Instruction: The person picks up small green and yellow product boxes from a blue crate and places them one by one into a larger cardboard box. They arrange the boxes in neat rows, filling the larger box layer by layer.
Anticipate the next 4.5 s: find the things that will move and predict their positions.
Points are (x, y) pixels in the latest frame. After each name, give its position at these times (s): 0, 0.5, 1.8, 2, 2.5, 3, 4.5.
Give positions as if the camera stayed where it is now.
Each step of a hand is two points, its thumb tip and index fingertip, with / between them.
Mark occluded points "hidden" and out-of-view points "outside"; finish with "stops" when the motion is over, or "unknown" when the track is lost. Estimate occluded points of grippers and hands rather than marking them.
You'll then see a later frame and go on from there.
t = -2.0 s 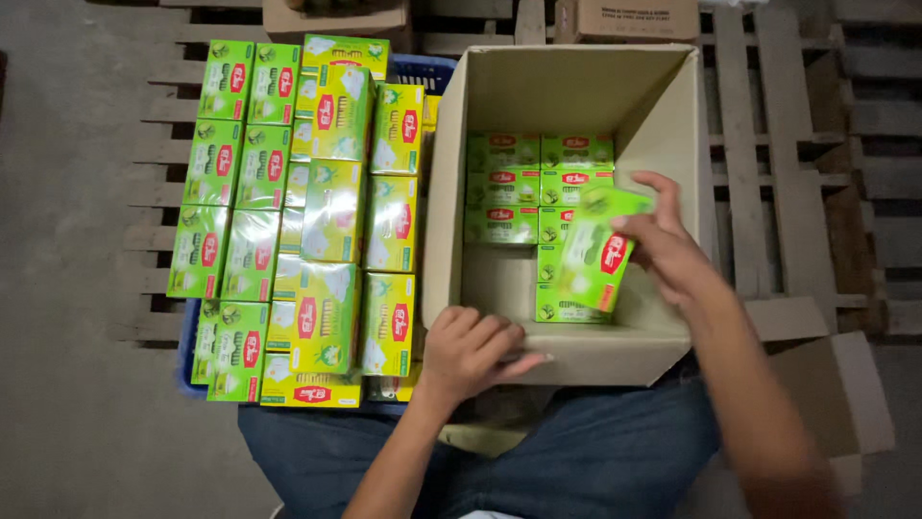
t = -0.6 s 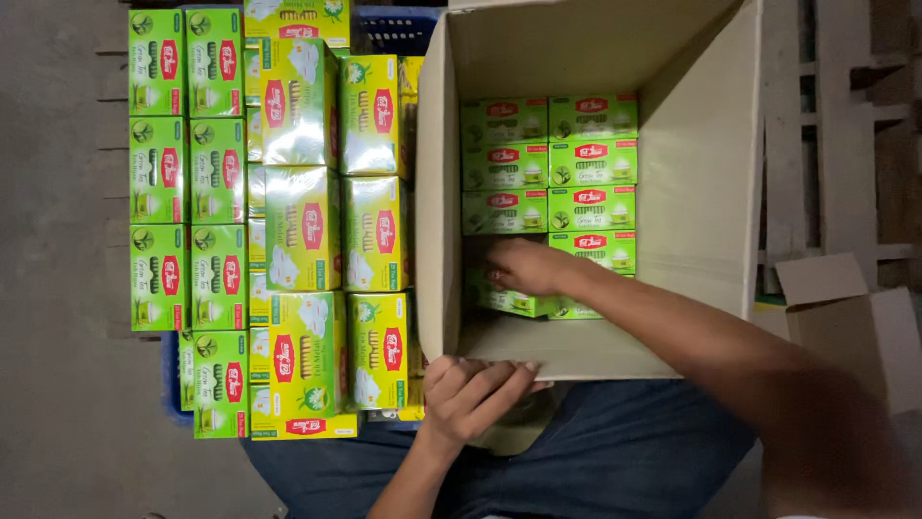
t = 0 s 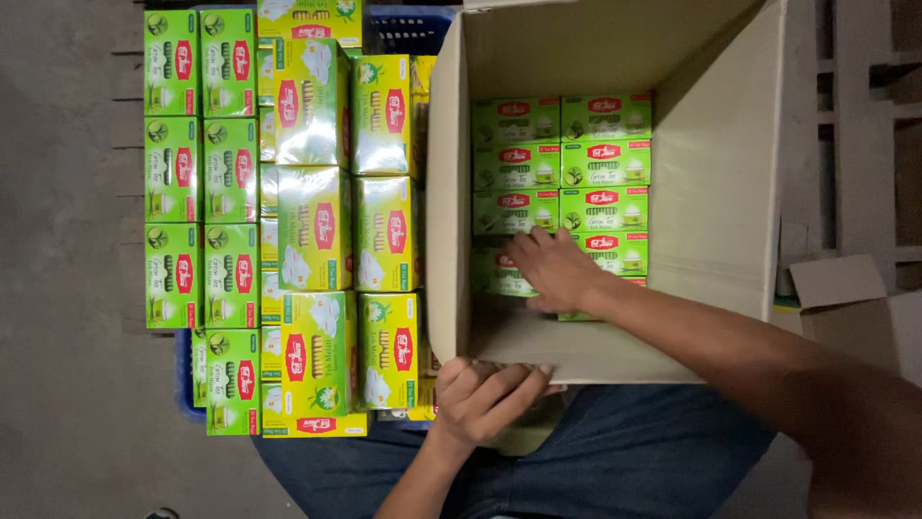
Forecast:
left hand: (551, 390)/(550, 377) (543, 387)/(530, 378) (547, 390)/(538, 379) (546, 390)/(539, 379) (575, 392)/(567, 382) (565, 390)/(561, 382) (582, 407)/(567, 380)
right hand: (532, 312)/(515, 262) (537, 301)/(508, 245) (519, 301)/(522, 244) (517, 314)/(525, 254) (544, 318)/(532, 256) (537, 293)/(512, 252) (726, 283)/(769, 246)

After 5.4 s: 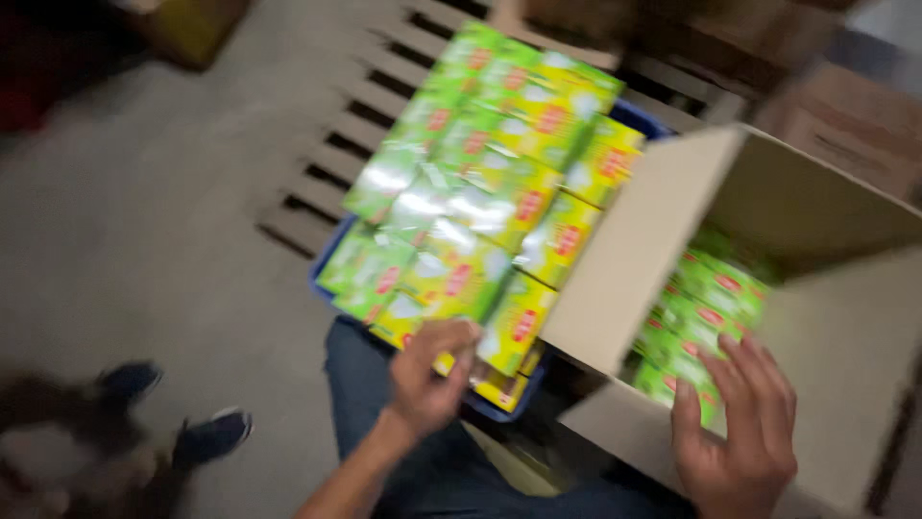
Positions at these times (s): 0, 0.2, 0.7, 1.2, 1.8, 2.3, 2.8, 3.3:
green tea box: (386, 183) (386, 183) (384, 187) (367, 187) (714, 313) (747, 279) (602, 348) (600, 357)
left hand: (468, 360)/(473, 348) (347, 240)/(343, 226) (390, 219)/(362, 190) (348, 223)/(334, 205) (661, 371)/(662, 295) (604, 344)/(621, 314) (307, 382)/(274, 392) (339, 396)/(327, 386)
right hand: (690, 385)/(701, 360) (606, 376)/(607, 353) (592, 395)/(591, 379) (558, 367)/(564, 315) (658, 383)/(753, 293) (720, 332)/(767, 299) (606, 392)/(606, 340) (599, 352)/(612, 355)

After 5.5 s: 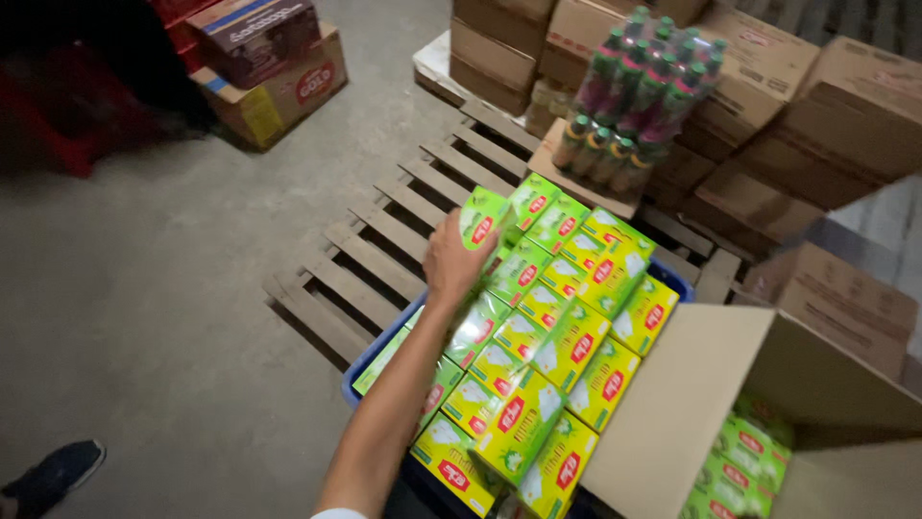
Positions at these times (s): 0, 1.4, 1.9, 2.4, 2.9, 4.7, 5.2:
green tea box: (484, 219) (775, 451) (770, 431) (774, 418) (786, 424) hidden hidden
left hand: (505, 244)/(466, 221) outside/(769, 466) (695, 498)/(723, 466) (681, 494)/(707, 465) (692, 497)/(713, 468) (542, 217)/(520, 190) (537, 207)/(503, 198)
right hand: outside/(829, 495) (819, 475)/(835, 466) (792, 444)/(772, 456) (797, 442)/(773, 449) (769, 425)/(742, 444) unknown

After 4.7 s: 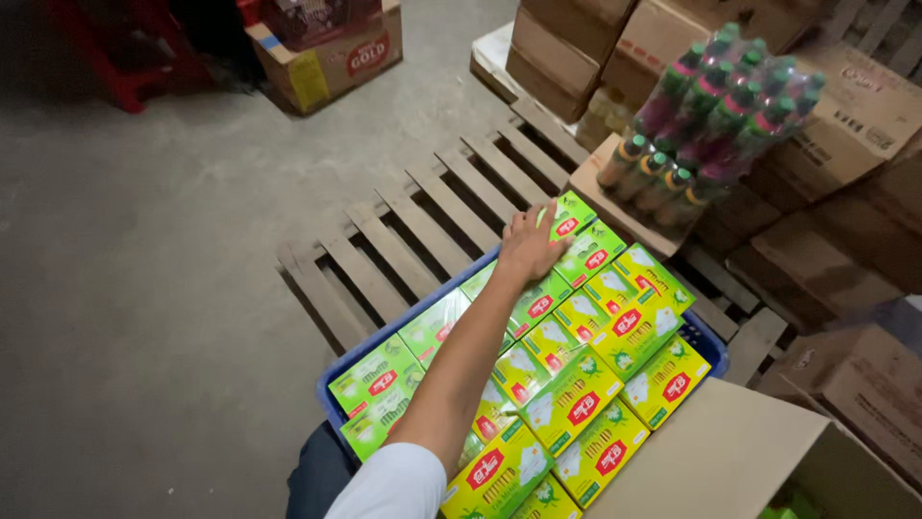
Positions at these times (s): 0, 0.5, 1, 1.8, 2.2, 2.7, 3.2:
green tea box: (565, 221) (555, 210) (708, 365) outside outside outside outside
left hand: (572, 246)/(555, 210) (569, 235)/(533, 217) (665, 416)/(681, 329) outside outside outside outside

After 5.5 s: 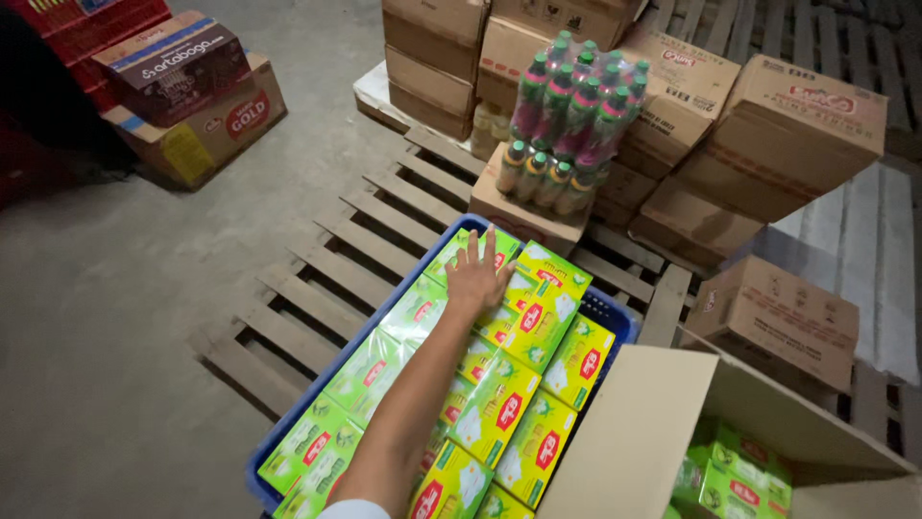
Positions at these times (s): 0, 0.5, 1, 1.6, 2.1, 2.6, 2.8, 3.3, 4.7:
green tea box: (493, 254) (493, 248) (548, 348) outside outside outside outside outside outside
left hand: (516, 268)/(493, 241) (511, 273)/(473, 222) (554, 352)/(514, 310) outside outside outside outside outside (421, 389)/(421, 365)

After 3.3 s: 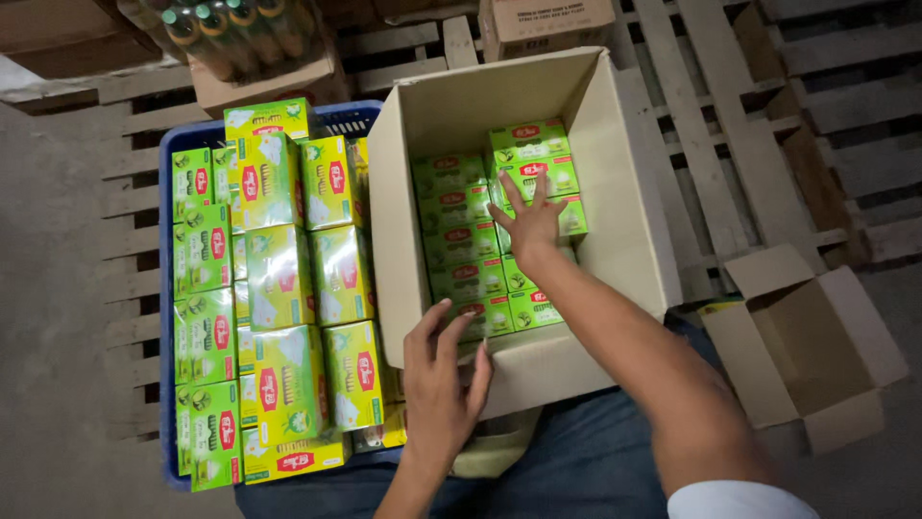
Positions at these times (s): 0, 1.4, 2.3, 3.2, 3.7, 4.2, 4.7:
green tea box: (207, 248) (207, 248) (163, 240) (404, 271) (539, 224) (538, 261) (536, 260)
left hand: (483, 356)/(471, 325) (151, 333)/(135, 315) (181, 235)/(163, 257) (394, 303)/(316, 246) (456, 332)/(412, 284) (464, 337)/(435, 291) (468, 341)/(445, 295)
right hand: (536, 254)/(493, 216) (539, 284)/(534, 244) (544, 247)/(533, 207) (417, 367)/(456, 239) (559, 242)/(606, 204) (548, 259)/(579, 237) (550, 257)/(570, 229)

